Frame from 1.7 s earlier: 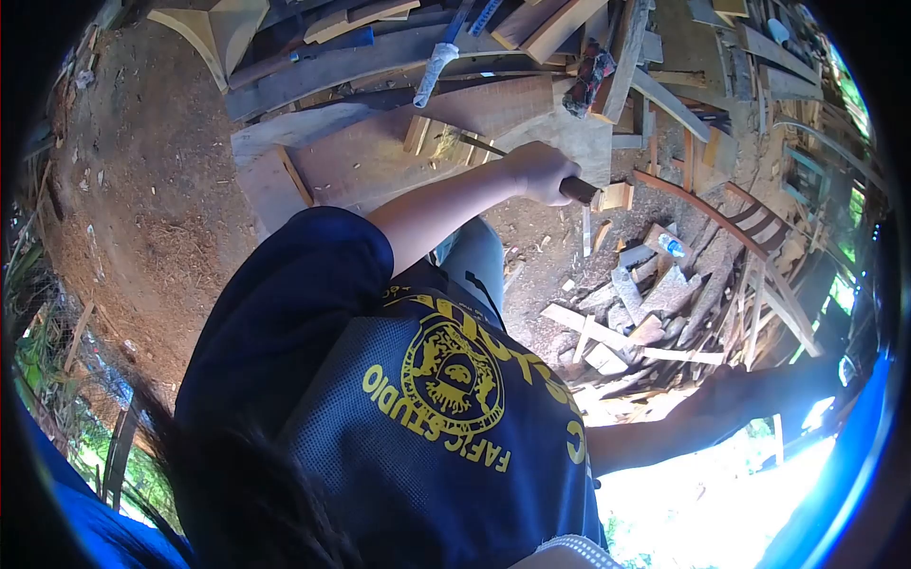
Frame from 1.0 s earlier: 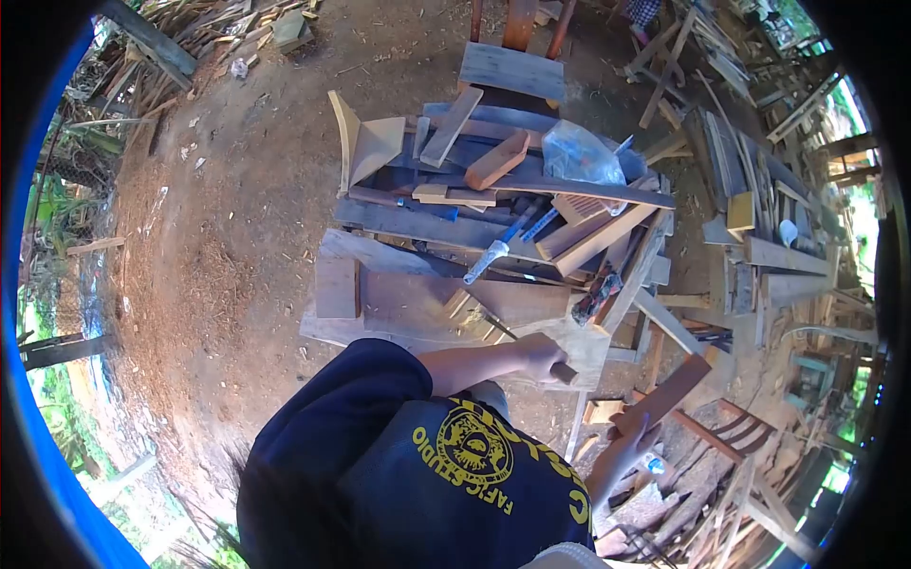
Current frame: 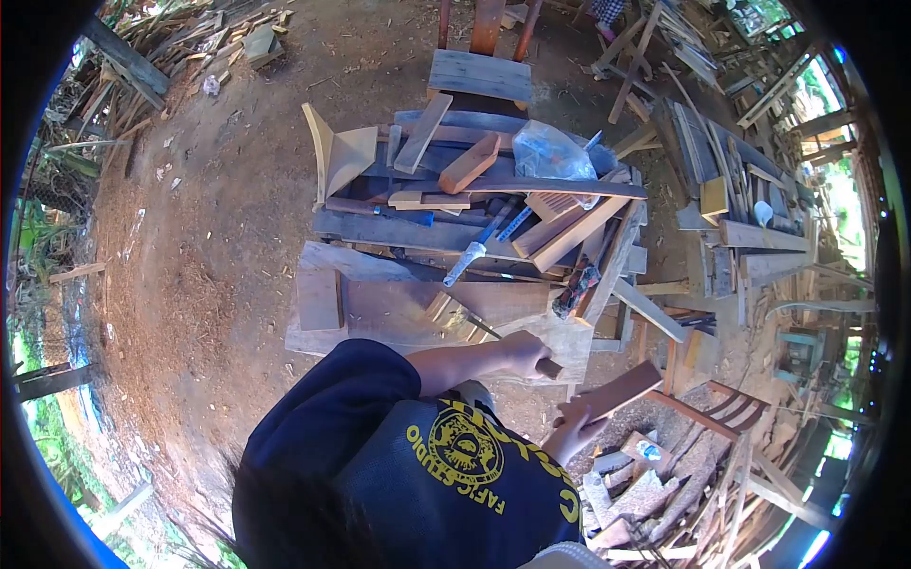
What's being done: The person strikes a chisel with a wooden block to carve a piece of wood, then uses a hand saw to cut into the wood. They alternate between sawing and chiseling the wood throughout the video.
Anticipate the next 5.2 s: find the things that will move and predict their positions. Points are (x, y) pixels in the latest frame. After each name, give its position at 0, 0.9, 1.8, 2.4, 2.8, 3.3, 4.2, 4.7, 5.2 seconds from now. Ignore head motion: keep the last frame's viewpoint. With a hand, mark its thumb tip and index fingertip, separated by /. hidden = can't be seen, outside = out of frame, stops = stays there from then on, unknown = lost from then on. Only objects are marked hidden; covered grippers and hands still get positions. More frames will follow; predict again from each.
reddish wooden mallet block: (615, 393) (554, 399) (589, 395) (562, 403) (569, 401) (565, 396) (605, 409) (646, 422) (632, 436)
left hand: (541, 371)/(541, 363) (538, 373)/(537, 366) (527, 382)/(527, 373) (502, 380)/(508, 377) (524, 388)/(529, 379) (520, 373)/(523, 363) (526, 374)/(524, 364) (525, 371)/(521, 362) (526, 377)/(524, 370)
right hand: (591, 407)/(592, 405) (540, 411)/(546, 410) (580, 408)/(577, 406) (560, 412)/(551, 410) (569, 409)/(562, 408) (563, 404)/(561, 404) (587, 426)/(595, 420) (619, 439)/(616, 431) (608, 440)/(608, 434)

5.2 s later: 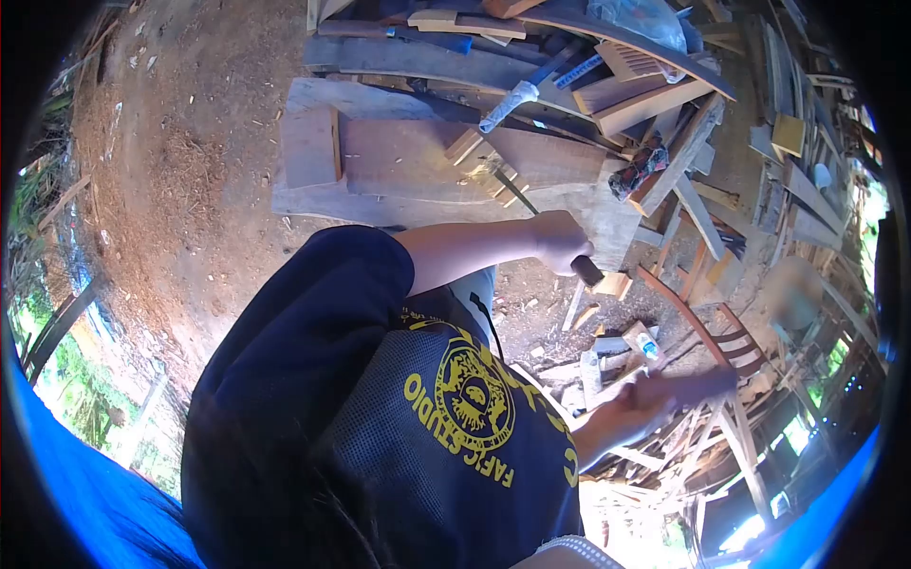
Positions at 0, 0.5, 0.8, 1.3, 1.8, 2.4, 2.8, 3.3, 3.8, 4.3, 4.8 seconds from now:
chisel with dark wooden handle: (539, 216) (540, 214) (540, 215) (521, 241) (526, 218) (519, 212) (521, 208) (530, 219) (533, 216) (464, 196) (422, 191)
reddish wooden mallet block: (683, 388) (648, 396) (650, 366) (614, 353) (616, 347) (646, 359) (661, 436) (592, 292) (568, 308) (591, 340) (577, 307)
left hand: (574, 270)/(573, 260) (577, 269)/(571, 256) (570, 264)/(570, 251) (543, 295)/(547, 284) (557, 277)/(561, 264) (553, 273)/(553, 258) (554, 269)/(559, 257) (559, 269)/(558, 259) (559, 260)/(560, 244) (482, 214)/(494, 160) (474, 196)/(492, 158)
right hand: (660, 386)/(657, 374) (623, 370)/(624, 365) (632, 371)/(632, 365) (606, 366)/(601, 356) (608, 364)/(601, 351) (629, 378)/(629, 363) (577, 403)/(583, 372) (571, 308)/(579, 309) (564, 318)/(556, 313) (585, 347)/(579, 343) (564, 317)/(561, 318)

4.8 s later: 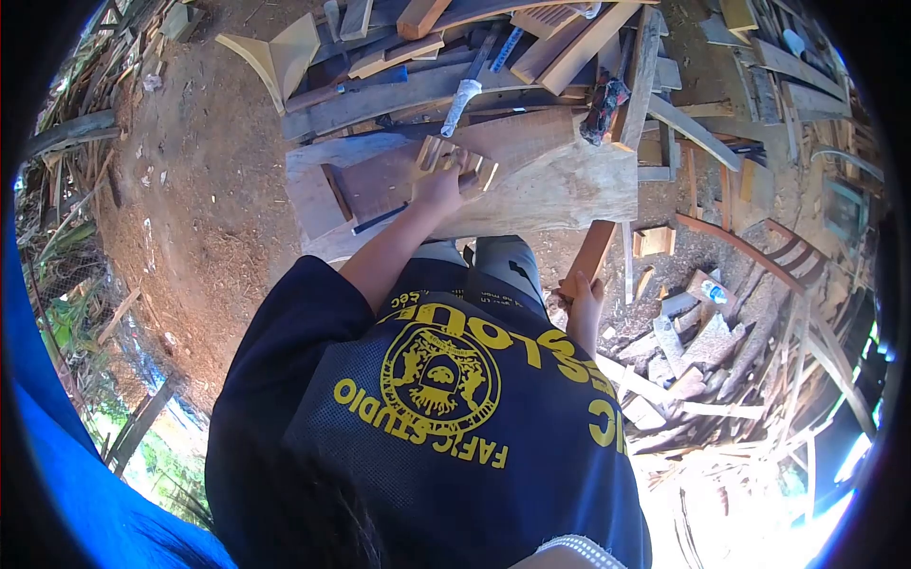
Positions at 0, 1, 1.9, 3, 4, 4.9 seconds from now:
chisel with dark wooden handle: (413, 205) (454, 173) (454, 205) (511, 183) (514, 172) (508, 145)
reddish wooden mallet block: (589, 259) (583, 246) (585, 239) (584, 248) (623, 241) (658, 150)
left hand: (458, 193)/(461, 155) (464, 178)/(463, 145) (477, 207)/(471, 189) (563, 216)/(559, 203) (565, 194)/(562, 182) (562, 143)/(555, 137)
right hand: (579, 272)/(580, 276) (574, 264)/(577, 269) (578, 254)/(579, 260) (573, 265)/(576, 271) (616, 255)/(613, 260) (630, 170)/(636, 172)

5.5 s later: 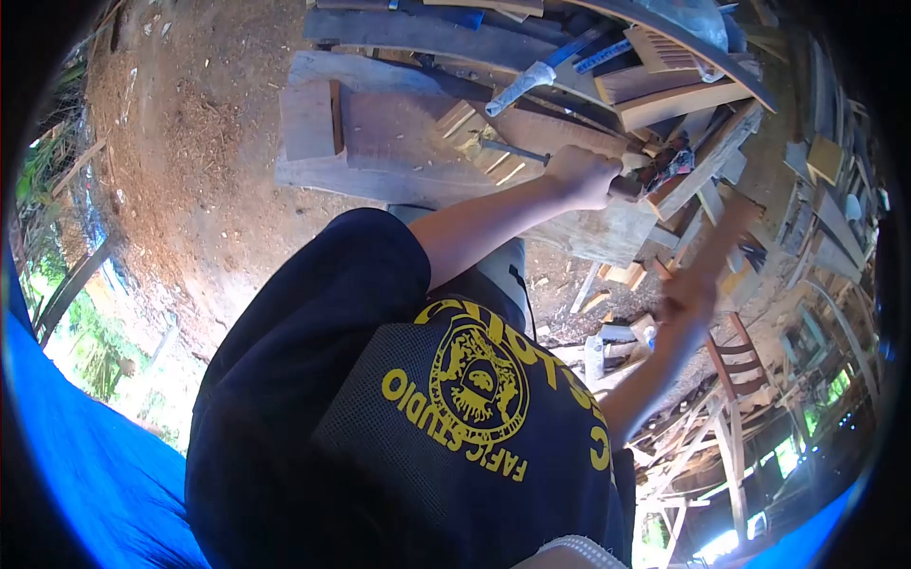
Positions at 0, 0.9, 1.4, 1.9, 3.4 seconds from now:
chisel with dark wooden handle: (551, 161) (537, 147) (500, 196) (422, 141) (554, 198)
reddish wooden mallet block: (715, 250) (780, 275) (701, 270) (612, 262) (629, 316)
small grooved wooden workpiece: (481, 142) (481, 142) (481, 142) (453, 159) (479, 172)
left hand: (601, 192)/(604, 178) (593, 160)/(593, 149) (561, 206)/(559, 190) (451, 162)/(414, 128) (595, 244)/(599, 228)
right hand: (703, 275)/(685, 275) (728, 252)/(720, 246) (702, 281)/(693, 281) (615, 284)/(607, 285) (624, 334)/(622, 331)

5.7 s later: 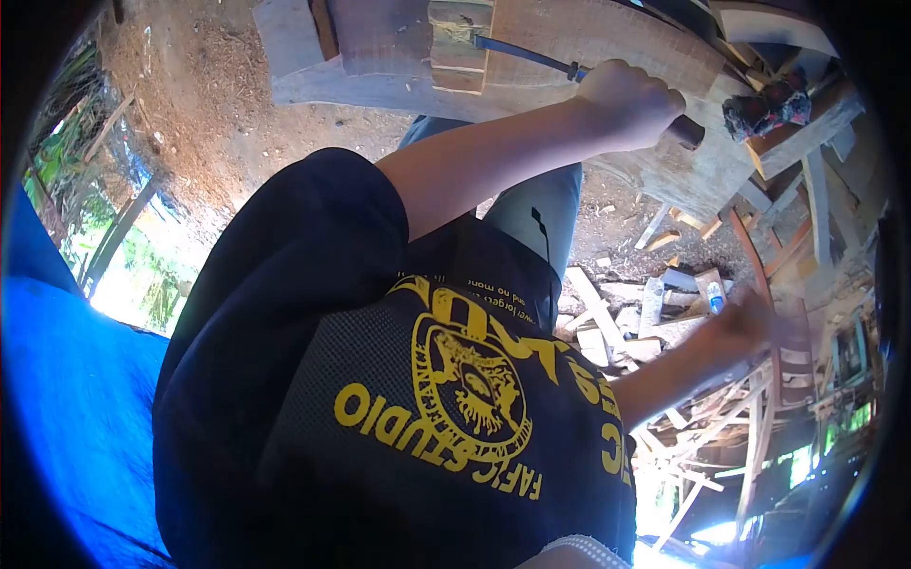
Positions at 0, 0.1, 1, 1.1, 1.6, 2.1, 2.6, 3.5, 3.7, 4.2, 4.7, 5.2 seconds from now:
chisel with dark wooden handle: (579, 73) (573, 72) (458, 27) (496, 28) (604, 144) (630, 121) (645, 118) (651, 71) (650, 59) (650, 67) (648, 65) (641, 67)
reddish wooden mallet block: (762, 321) (689, 188) (691, 230) (690, 235) (723, 291) (699, 296) (708, 299) (722, 285) (727, 279) (842, 357) (780, 194) hidden
small grooved wooden workpiece: (460, 43) (460, 43) (480, 47) (524, 45) (531, 43) stops
left hand: (647, 123)/(653, 113) (645, 123)/(651, 114) (489, 46)/(462, 8) (521, 52)/(501, 21) (661, 227)/(663, 204) (677, 207)/(677, 185) (700, 203)/(702, 177) (745, 134)/(738, 107) (755, 111)/(743, 82) (746, 131)/(735, 102) (742, 127)/(734, 104) (727, 121)/(720, 99)
right hand: (746, 301)/(752, 295) (683, 259)/(692, 247) (684, 264)/(679, 257) (680, 268)/(673, 262) (695, 317)/(702, 286) (674, 320)/(688, 293) (683, 316)/(695, 294) (695, 305)/(709, 283) (699, 298)/(714, 276) (823, 320)/(832, 320) (807, 270)/(802, 254) (881, 296)/(865, 262)

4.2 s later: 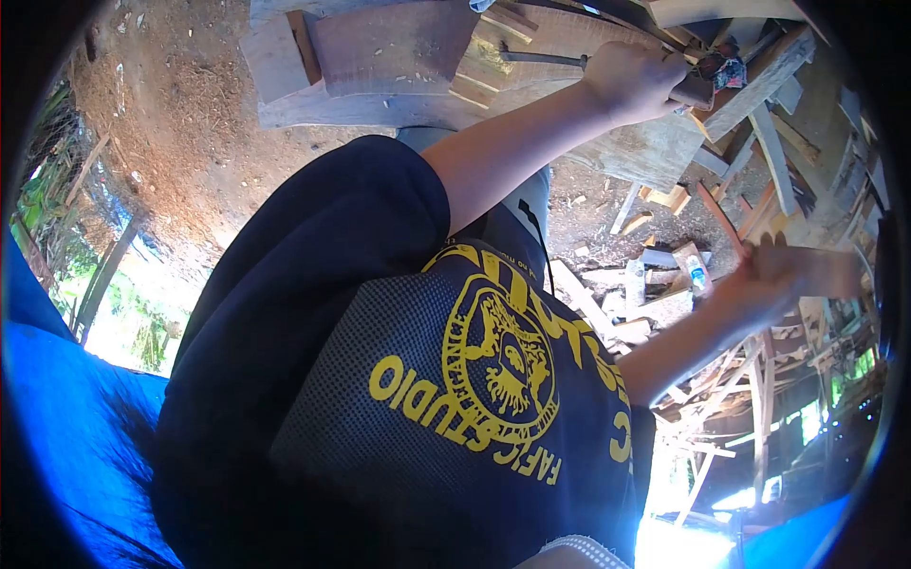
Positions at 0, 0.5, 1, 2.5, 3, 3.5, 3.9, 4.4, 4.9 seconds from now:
chisel with dark wooden handle: (589, 63) (588, 62) (583, 63) (566, 62) (551, 60) (548, 65) (527, 61) (440, 109) (413, 52)
reddish wooden mallet block: (806, 272) (718, 148) (832, 204) (777, 209) (772, 253) (662, 148) (636, 158) (677, 238) (591, 195)
small grooved wooden workpiece: (491, 55) (491, 55) (491, 55) (491, 55) (491, 55) (491, 55) (491, 55) (491, 55) (452, 43)
left hand: (678, 101)/(665, 78) (674, 98)/(664, 81) (662, 96)/(653, 79) (634, 98)/(631, 83) (623, 97)/(619, 83) (610, 103)/(609, 89) (595, 101)/(591, 85) (525, 113)/(515, 88) (440, 67)/(403, 58)
right hand: (777, 242)/(790, 244) (754, 206)/(750, 195) (832, 209)/(808, 185) (766, 226)/(756, 207) (762, 241)/(751, 220) (675, 202)/(677, 190) (650, 191)/(644, 183) (675, 247)/(668, 240) (591, 215)/(583, 214)

